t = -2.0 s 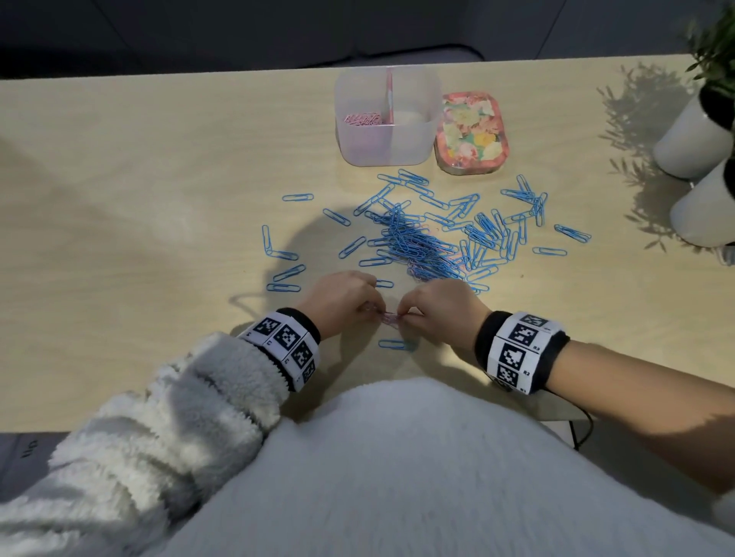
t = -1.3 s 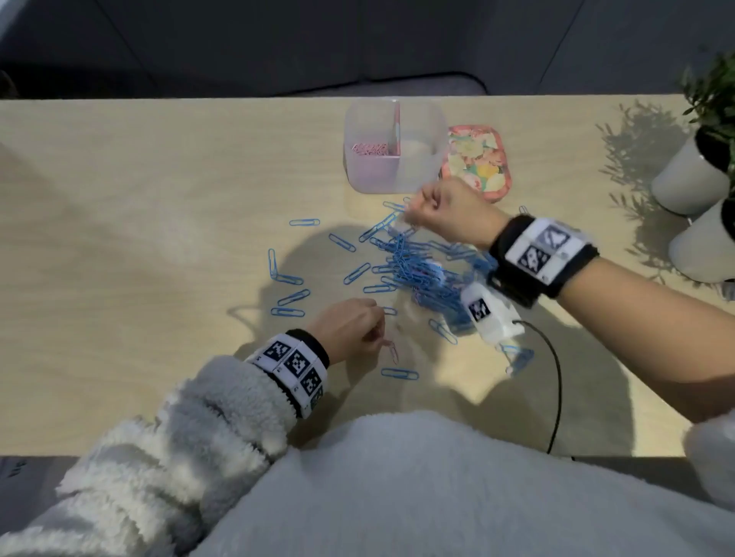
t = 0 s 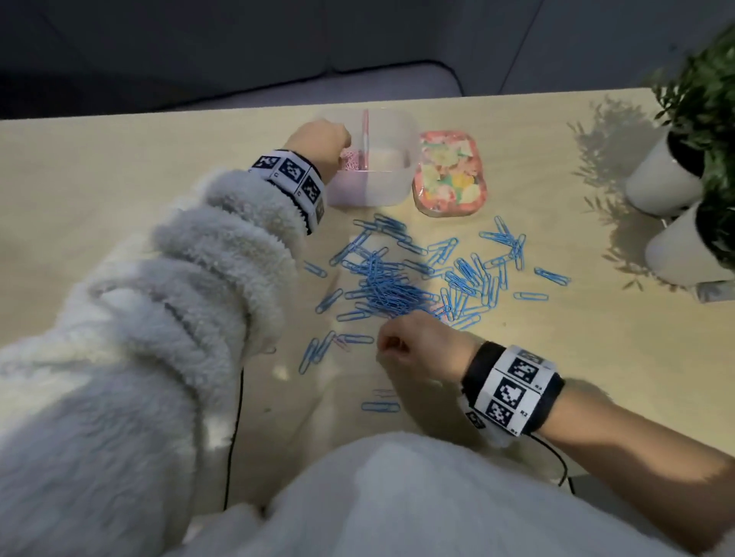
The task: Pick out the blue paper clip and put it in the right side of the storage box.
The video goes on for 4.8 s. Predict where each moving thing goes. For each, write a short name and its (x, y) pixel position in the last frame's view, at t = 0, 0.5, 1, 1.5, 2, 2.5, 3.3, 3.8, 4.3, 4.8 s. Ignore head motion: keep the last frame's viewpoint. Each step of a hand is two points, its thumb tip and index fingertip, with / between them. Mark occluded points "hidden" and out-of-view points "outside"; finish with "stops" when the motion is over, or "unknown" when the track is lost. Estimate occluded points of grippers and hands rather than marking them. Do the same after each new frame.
pile of blue paper clips: (402, 287) (402, 287) (394, 293) (396, 318) stops
small bunch of pink paper clips: hidden hidden hidden (380, 322) (381, 320) (353, 309) (344, 331) (349, 338) (343, 335) (324, 312)
left hand: (337, 157)/(340, 146) (347, 352)/(348, 345) (338, 341)/(338, 338) (325, 315)/(332, 311) (376, 324)/(371, 311) (356, 308)/(359, 308) (364, 339)/(351, 341) (364, 346)/(362, 339) (350, 347)/(351, 347) (346, 315)/(345, 321)
right hand: (388, 354)/(382, 357) (388, 387)/(383, 389) (404, 297)/(419, 294) (401, 327)/(400, 324) (433, 324)/(429, 320) (441, 317)/(447, 324) (368, 323)/(369, 318) (405, 314)/(391, 313) (397, 328)/(409, 337) (380, 344)/(388, 343)

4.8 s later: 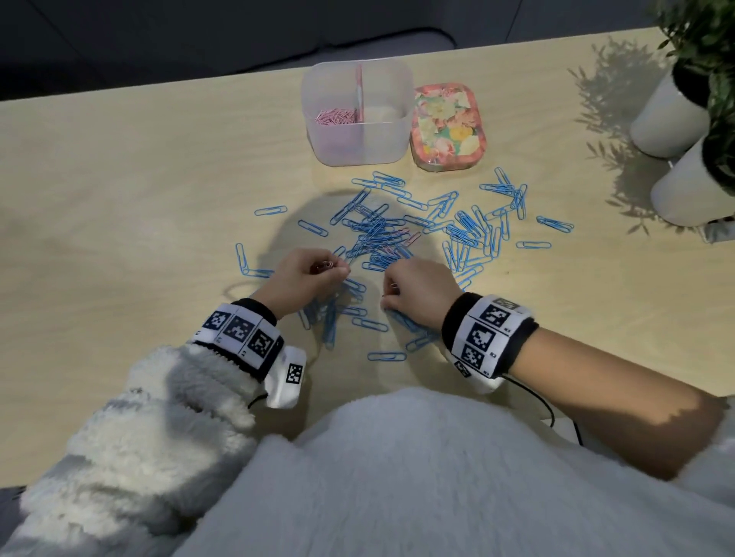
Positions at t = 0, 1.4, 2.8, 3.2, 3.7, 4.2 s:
left hand: (349, 270)/(348, 276) (346, 103)/(344, 95) (361, 209)/(366, 205) (381, 240)/(384, 235) (371, 240)/(374, 239) (402, 252)/(398, 249)
right hand: (383, 298)/(391, 297) (420, 116)/(409, 114) (421, 213)/(414, 215) (415, 222)/(410, 223) (417, 247)/(419, 249) (450, 224)/(444, 215)

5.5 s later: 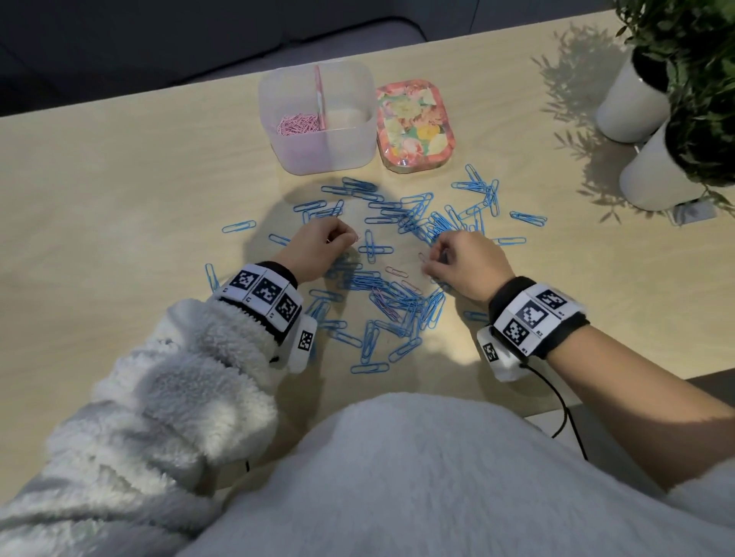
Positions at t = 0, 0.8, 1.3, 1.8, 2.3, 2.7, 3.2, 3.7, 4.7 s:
pile of blue paper clips: (388, 276) (388, 276) (388, 276) (388, 276) (379, 271) (371, 268) stops
handful of pink paper clips: hidden (446, 250) (440, 259) (435, 269) (437, 261) (442, 257) (449, 252) (450, 236) (452, 204)
small bunch of pink paper clips: hidden hidden (341, 256) hidden hidden hidden hidden (345, 278) hidden
left hand: (353, 232)/(354, 241) (401, 265)/(402, 260) (357, 260)/(356, 262) (376, 293)/(381, 288) (356, 287)/(362, 282) (356, 294)/(359, 290) (368, 294)/(349, 293) (362, 279)/(359, 286) (330, 233)/(334, 249)
right hand: (424, 264)/(434, 265) (443, 257)/(441, 250) (412, 277)/(414, 281) (419, 256)/(416, 258) (425, 271)/(419, 262) (382, 293)/(376, 291) (425, 265)/(431, 269) (418, 287)/(419, 284) (444, 183)/(428, 187)

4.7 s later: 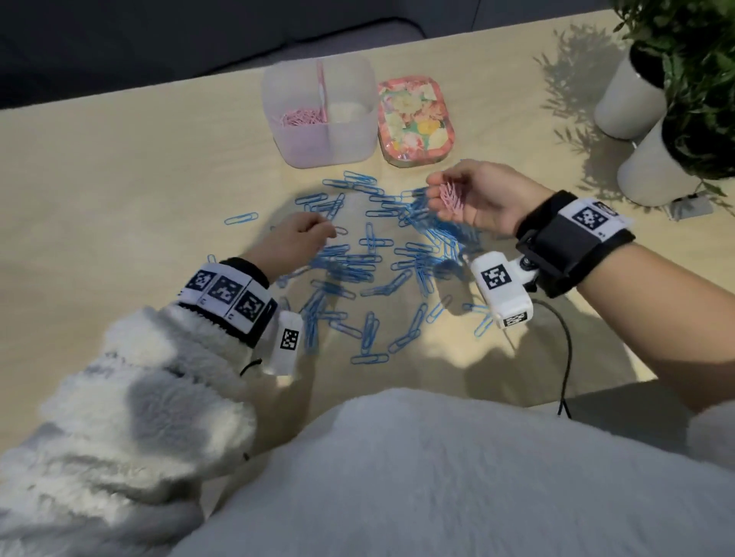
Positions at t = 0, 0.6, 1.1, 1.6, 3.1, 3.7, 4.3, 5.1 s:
pile of blue paper clips: (373, 262) (373, 262) (373, 262) (366, 258) (353, 272) (384, 270) stops
handful of pink paper clips: (451, 195) (310, 103) hidden hidden hidden hidden hidden hidden
bunch of blue paper clips: hidden hidden hidden hidden (356, 233) (364, 95) (347, 110) (347, 110)
bunch of blue paper clips: hidden hidden hidden hidden (338, 233) (339, 237) (338, 178) hidden
left hand: (331, 223)/(335, 239) (259, 123)/(270, 112) (267, 97)/(276, 83) (263, 292)/(249, 284) (334, 241)/(342, 221) (332, 238)/(337, 230) (348, 154)/(353, 152) (360, 155)/(369, 153)
right hand: (444, 174)/(428, 179) (303, 21)/(297, 79) (403, 70)/(398, 79) (453, 235)/(452, 217) (367, 233)/(351, 227) (367, 102)/(375, 88) (392, 111)/(387, 128) (433, 228)/(431, 216)

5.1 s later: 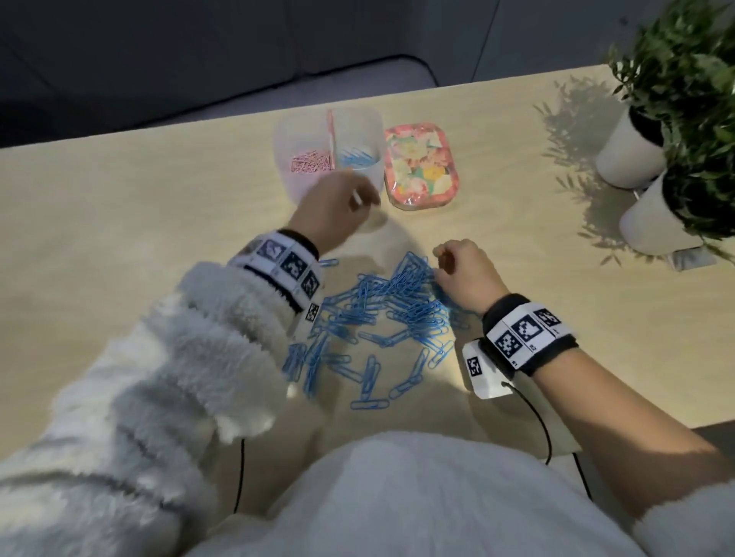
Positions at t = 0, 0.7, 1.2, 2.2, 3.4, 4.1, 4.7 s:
pile of blue paper clips: (388, 310) (375, 324) (385, 320) (385, 320) (311, 346) (350, 338) (350, 338)
bunch of blue paper clips: hidden (384, 286) (405, 192) hidden hidden hidden hidden
bunch of blue paper clips: hidden (364, 290) (342, 279) (363, 155) hidden hidden hidden
bunch of blue paper clips: hidden hidden hidden hidden (313, 292) (360, 228) (353, 154)
bunch of blue paper clips: hidden hidden hidden hidden (294, 295) (316, 291) hidden
left hand: (366, 204)/(375, 201) (362, 300)/(365, 280) (341, 287)/(342, 277) (360, 132)/(351, 129) (297, 311)/(298, 281) (302, 290)/(304, 285) (331, 188)/(333, 181)
right hand: (436, 273)/(434, 259) (399, 284)/(394, 276) (400, 199)/(408, 195) (407, 186)/(396, 192) (314, 299)/(302, 280) (350, 224)/(350, 227) (355, 126)/(359, 131)

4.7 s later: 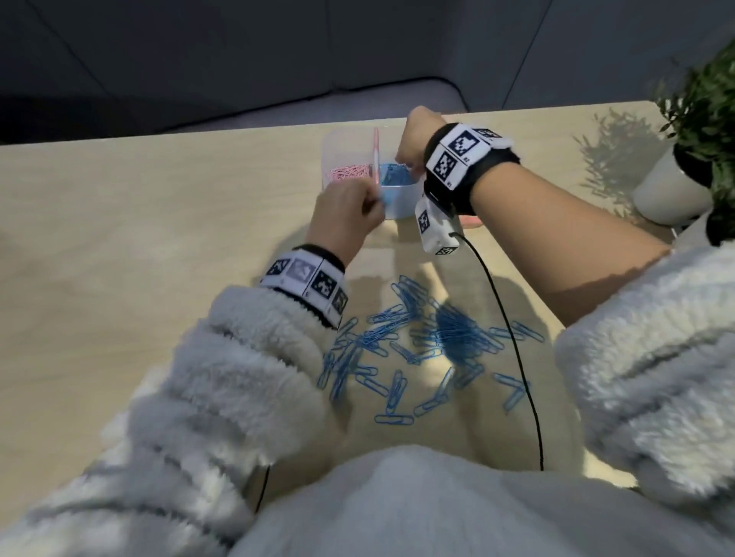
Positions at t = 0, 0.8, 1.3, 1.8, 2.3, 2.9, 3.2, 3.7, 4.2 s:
pile of blue paper clips: (419, 342) (453, 350) (457, 344) (430, 364) (407, 341) (407, 341) (407, 341) (407, 341) (413, 337)
bunch of blue paper clips: hidden hidden hidden (446, 326) (473, 243) hidden hidden hidden hidden
bunch of blue paper clips: hidden hidden hidden (427, 324) (414, 308) (404, 225) (403, 141) hidden hidden
left hand: (376, 202)/(377, 196) (434, 349)/(426, 290) (441, 344)/(444, 301) (416, 324)/(427, 315) (410, 312)/(416, 298) (407, 228)/(405, 213) (407, 157)/(403, 149) (416, 198)/(420, 197) (394, 314)/(400, 281)
right hand: (401, 145)/(406, 150) (525, 408)/(523, 324) (466, 365)/(475, 321) (459, 333)/(456, 330) (472, 255)/(475, 248) (414, 146)/(412, 148) (462, 213)/(457, 224) (474, 323)/(488, 315) (436, 294)/(439, 279)

